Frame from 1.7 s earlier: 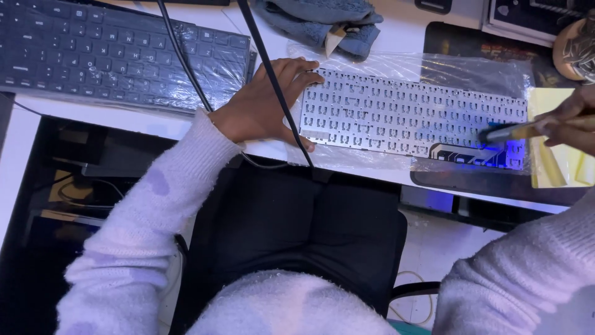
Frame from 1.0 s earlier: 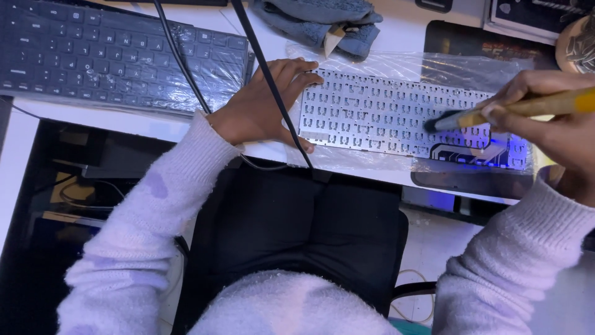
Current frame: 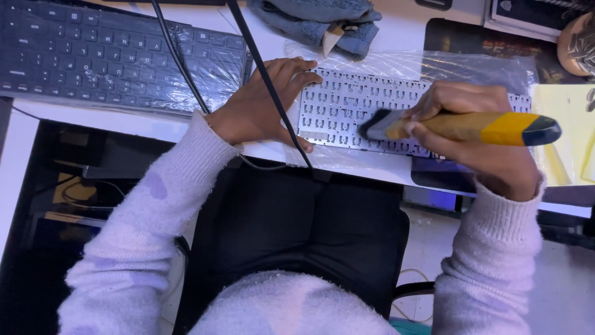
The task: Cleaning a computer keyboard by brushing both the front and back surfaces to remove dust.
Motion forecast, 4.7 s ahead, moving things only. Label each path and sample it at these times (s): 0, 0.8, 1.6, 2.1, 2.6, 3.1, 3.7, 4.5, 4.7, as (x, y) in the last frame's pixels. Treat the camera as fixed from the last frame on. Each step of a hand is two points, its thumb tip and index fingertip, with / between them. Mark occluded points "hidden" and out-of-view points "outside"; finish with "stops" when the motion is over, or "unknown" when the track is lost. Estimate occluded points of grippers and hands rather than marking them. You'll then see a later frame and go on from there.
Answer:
yellow-handled paintbrush: (451, 126) (443, 105) (399, 98) (391, 89) (390, 99) (384, 96) (381, 105) (383, 109) (392, 106)
left hand: (310, 156)/(321, 79) (310, 155)/(320, 79) (310, 155)/(322, 79) (311, 156)/(317, 78) (311, 157)/(317, 70) stops
right hand: (402, 125)/(422, 131) (400, 109)/(416, 104) (365, 106)/(384, 87) (365, 97)/(379, 78) (358, 114)/(362, 89) (359, 93)/(387, 100) (353, 106)/(380, 109) (358, 109)/(386, 111) (367, 102)/(394, 106)

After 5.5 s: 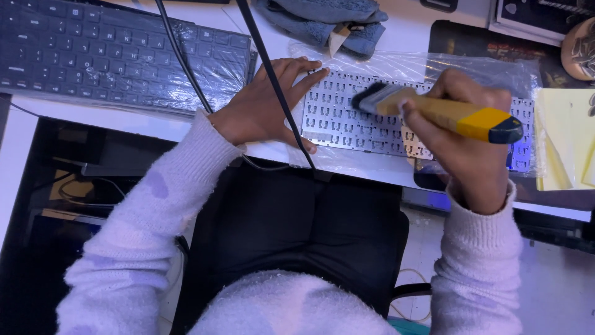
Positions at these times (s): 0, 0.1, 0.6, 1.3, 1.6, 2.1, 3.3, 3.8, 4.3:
yellow-handled paintbrush: (430, 111) (430, 108) (435, 103) (433, 127) (441, 114) (446, 134) (462, 125) (497, 92) (480, 115)
right hand: (398, 99)/(434, 122) (403, 93)/(439, 113) (411, 90)/(442, 108) (402, 118)/(439, 137) (412, 104)/(440, 121) (411, 132)/(445, 146) (437, 120)/(468, 135) (487, 82)/(513, 110) (447, 115)/(477, 128)

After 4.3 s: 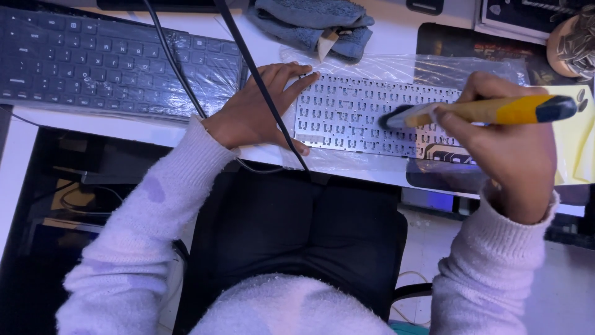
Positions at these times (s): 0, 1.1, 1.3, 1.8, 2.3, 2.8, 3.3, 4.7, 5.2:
yellow-handled paintbrush: (467, 113) (499, 103) (473, 131) (492, 109) (464, 124) (486, 110) (472, 125) (484, 122) (507, 93)
right hand: (435, 114)/(465, 126) (473, 96)/(503, 118) (433, 133)/(469, 143) (461, 106)/(495, 125) (428, 129)/(456, 141) (452, 114)/(483, 126) (431, 130)/(464, 142) (447, 126)/(478, 137) (483, 89)/(516, 113)

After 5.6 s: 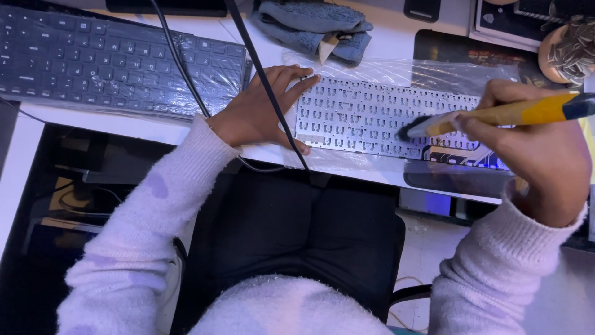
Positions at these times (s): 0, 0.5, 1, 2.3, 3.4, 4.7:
yellow-handled paintbrush: (491, 116) (489, 113) (484, 119) (425, 130) (362, 123) (372, 105)
right hand: (456, 121)/(489, 134) (467, 113)/(497, 128) (448, 126)/(482, 138) (410, 136)/(407, 127) (364, 128)/(346, 115) (375, 112)/(361, 96)

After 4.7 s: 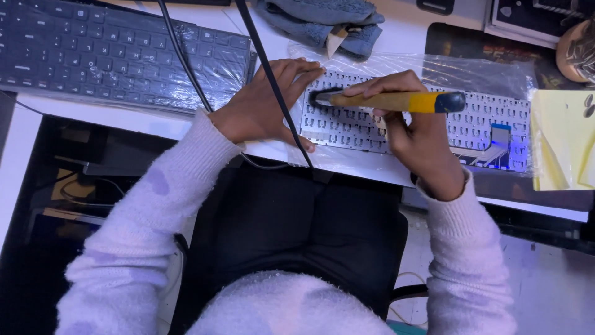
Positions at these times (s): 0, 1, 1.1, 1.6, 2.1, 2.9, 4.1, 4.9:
yellow-handled paintbrush: (381, 100) (379, 97) (373, 96) (444, 67) (456, 77) (476, 93) (467, 103) (361, 125)
left hand: (312, 155)/(322, 71) (312, 156)/(317, 55) (312, 157)/(316, 54) (311, 154)/(323, 74) (311, 153)/(323, 73) (311, 155)/(319, 71) stops
right hand: (384, 108)/(370, 91) (372, 98)/(368, 87) (364, 100)/(362, 87) (446, 74)/(426, 68) unknown

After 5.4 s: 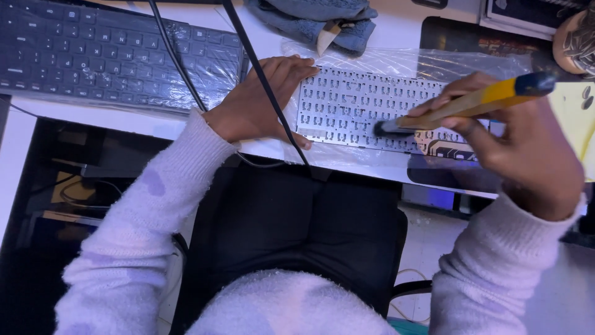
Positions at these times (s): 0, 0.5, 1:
yellow-handled paintbrush: (456, 109) (522, 106) (521, 136)
right hand: (442, 118)/(423, 109) (532, 103)/(535, 84) (555, 133)/(521, 123)

